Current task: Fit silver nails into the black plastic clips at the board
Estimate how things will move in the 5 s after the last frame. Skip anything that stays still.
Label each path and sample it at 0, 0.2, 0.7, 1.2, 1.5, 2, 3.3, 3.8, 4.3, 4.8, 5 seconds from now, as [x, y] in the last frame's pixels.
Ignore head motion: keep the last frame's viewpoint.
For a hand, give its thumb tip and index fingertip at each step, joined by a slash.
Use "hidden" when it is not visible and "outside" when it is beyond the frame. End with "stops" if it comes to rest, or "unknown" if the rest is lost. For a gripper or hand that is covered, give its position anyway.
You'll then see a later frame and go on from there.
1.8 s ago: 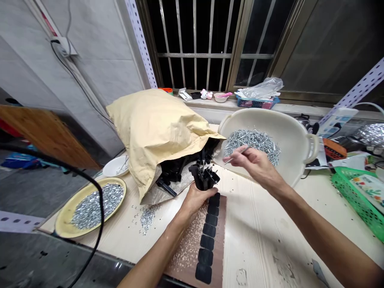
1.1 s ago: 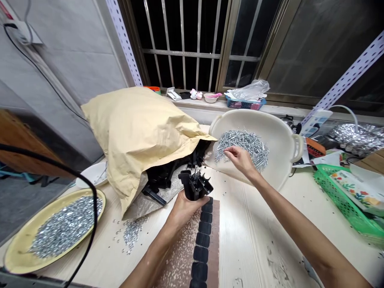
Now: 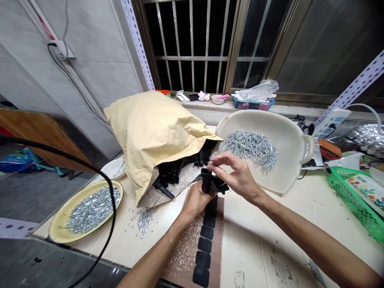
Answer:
bunch of black plastic clips: [213, 182] [207, 175] [218, 166] [220, 168] [224, 168] [219, 174] [240, 184] [235, 184] [234, 185] [234, 183] [232, 181]
left hand: [216, 192]/[214, 192] [217, 186]/[213, 180] [218, 180]/[215, 165] [218, 175]/[214, 162] [224, 187]/[224, 167] [211, 183]/[218, 178] [195, 173]/[191, 189] [195, 168]/[194, 182] [203, 169]/[200, 184] [212, 168]/[214, 172] [218, 171]/[222, 166]
right hand: [213, 168]/[211, 162] [223, 164]/[221, 149] [216, 168]/[214, 162] [217, 167]/[215, 164] [220, 166]/[222, 163] [214, 178]/[216, 167] [226, 185]/[233, 174] [223, 187]/[230, 175] [223, 187]/[229, 175] [222, 186]/[229, 172] [220, 184]/[225, 173]

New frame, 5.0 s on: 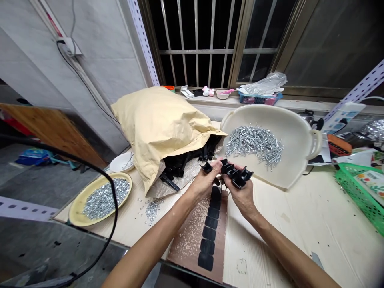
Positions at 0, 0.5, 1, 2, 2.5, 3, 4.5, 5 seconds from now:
bunch of black plastic clips: [236, 174] [233, 162] [238, 180] [239, 181] [233, 177] stops
black plastic clip with nail: hidden hidden hidden hidden [277, 217] [260, 264] [245, 223] [230, 222]
left hand: [222, 163]/[227, 159] [241, 167]/[241, 155] [234, 185]/[235, 176] [235, 187]/[236, 179] [263, 210]/[288, 196] [185, 249]/[191, 231] [185, 209]/[185, 211] [196, 203]/[196, 206]
right hand: [224, 176]/[230, 166] [237, 153]/[231, 153] [256, 174]/[254, 173] outside/[216, 259] [279, 211]/[267, 213] [246, 238]/[235, 225] [234, 220]/[230, 214] [211, 217]/[201, 208]

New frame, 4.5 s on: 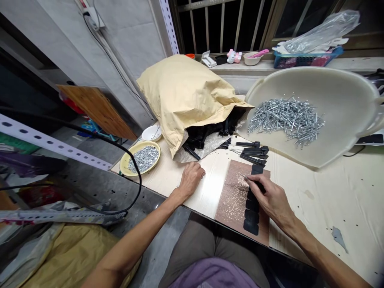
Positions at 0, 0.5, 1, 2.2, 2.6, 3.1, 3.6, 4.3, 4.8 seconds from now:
black plastic clip with nail: [262, 188] [246, 186] [252, 187] [267, 191] [286, 196] [293, 201] [292, 202] [290, 206] [298, 184]
left hand: [204, 173]/[204, 175] [215, 167]/[215, 170] [221, 167]/[220, 169] [236, 171]/[234, 170] [250, 180]/[250, 185] [257, 185]/[259, 184] [261, 186]/[265, 187] [247, 179]/[251, 173] [241, 176]/[243, 167]
right hand: [251, 184]/[247, 179] [228, 180]/[220, 172] [232, 179]/[224, 170] [242, 177]/[239, 180] [261, 185]/[259, 186] [267, 190]/[264, 190] [268, 190]/[264, 192] [268, 197]/[264, 199] [269, 189]/[265, 193]

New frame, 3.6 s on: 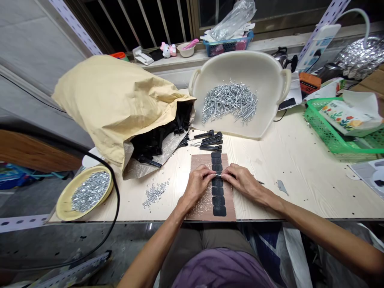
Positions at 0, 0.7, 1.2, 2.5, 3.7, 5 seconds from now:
black plastic clip with nail: [243, 178] [245, 181] [245, 160] [243, 176] [245, 179] [251, 185]
left hand: [217, 175]/[220, 174] [205, 172]/[208, 164] [200, 171]/[200, 162] [217, 181]/[218, 181] [204, 172]/[207, 164] [204, 172]/[206, 164]
right hand: [224, 175]/[223, 178] [226, 181]/[226, 184] [224, 175]/[224, 178] [222, 182]/[225, 178] [234, 183]/[234, 186] [227, 188]/[234, 187]

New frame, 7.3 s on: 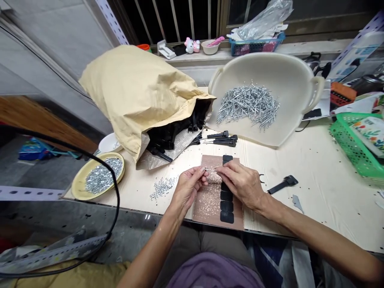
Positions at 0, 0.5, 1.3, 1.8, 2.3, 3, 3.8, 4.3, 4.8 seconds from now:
black plastic clip with nail: [244, 177] [247, 177] [249, 179] [256, 183] [261, 167] [261, 163] [267, 179] [264, 158] [264, 158]
left hand: [206, 169]/[207, 170] [210, 170]/[211, 170] [215, 170]/[215, 170] [222, 173]/[222, 174] [215, 166]/[216, 161] [211, 169]/[210, 161] [210, 170]/[211, 162] [166, 175]/[169, 172] [177, 176]/[179, 177]
right hand: [222, 173]/[217, 171] [225, 173]/[222, 172] [227, 174]/[226, 174] [232, 177]/[232, 177] [239, 167]/[240, 169] [237, 171]/[237, 177] [247, 173]/[249, 176] [204, 139]/[203, 139] [211, 140]/[207, 138]

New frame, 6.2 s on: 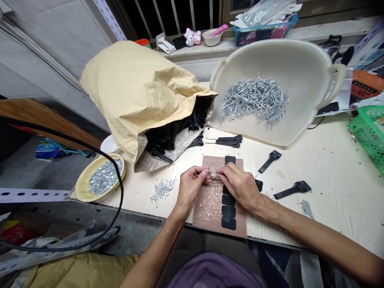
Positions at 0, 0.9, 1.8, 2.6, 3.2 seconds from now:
black plastic clip with nail: [244, 181] [267, 168] [268, 180] [269, 174] [264, 184]
left hand: [209, 171]/[209, 169] [217, 174]/[216, 162] [213, 174]/[212, 165] [213, 176]/[212, 166] [173, 180]/[174, 178]
right hand: [220, 175]/[219, 174] [242, 169]/[241, 170] [241, 182]/[239, 186] [244, 169]/[244, 169] [216, 142]/[215, 142]

